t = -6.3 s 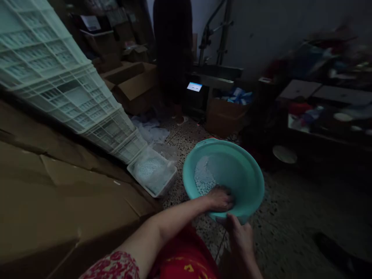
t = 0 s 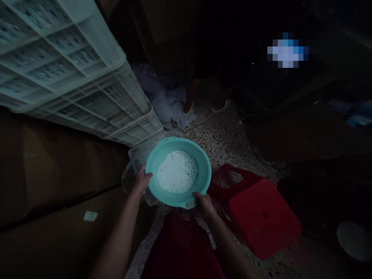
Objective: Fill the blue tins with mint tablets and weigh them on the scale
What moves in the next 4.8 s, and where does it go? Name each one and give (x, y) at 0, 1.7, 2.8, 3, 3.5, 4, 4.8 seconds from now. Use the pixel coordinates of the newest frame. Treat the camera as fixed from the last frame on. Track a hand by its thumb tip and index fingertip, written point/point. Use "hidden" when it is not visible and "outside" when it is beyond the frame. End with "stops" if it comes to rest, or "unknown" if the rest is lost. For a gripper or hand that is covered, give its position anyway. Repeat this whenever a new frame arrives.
teal plastic basin: (178, 171) (166, 183) (167, 163) (166, 163) (162, 157) (170, 150) (167, 152)
left hand: (154, 176)/(153, 167) (146, 164)/(155, 157) (170, 174)/(170, 170) (164, 174)/(165, 171) (172, 169)/(167, 164) (165, 170)/(165, 169) (165, 161)/(164, 159)
right hand: (196, 196)/(196, 195) (201, 179)/(207, 164) (190, 178)/(192, 175) (188, 176)/(190, 175) (181, 173)/(183, 172) (183, 166)/(185, 165) (179, 171)/(182, 169)

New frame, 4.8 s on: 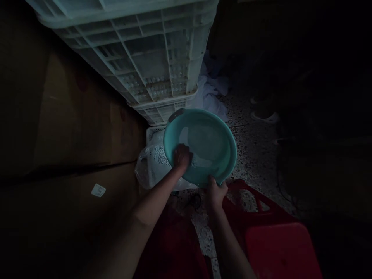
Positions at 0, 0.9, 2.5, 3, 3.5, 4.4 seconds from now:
teal plastic basin: (200, 147) (203, 147) (203, 174) (200, 214) (221, 173) (213, 167)
left hand: (191, 155)/(189, 153) (199, 161)/(195, 155) (168, 163)/(169, 161) (184, 165)/(182, 156) (187, 176)/(185, 176) (201, 175)/(199, 172)
right hand: (210, 177)/(212, 174) (212, 177)/(214, 173) (217, 190)/(219, 189) (235, 201)/(234, 195) (229, 206)/(228, 195) (222, 204)/(220, 196)

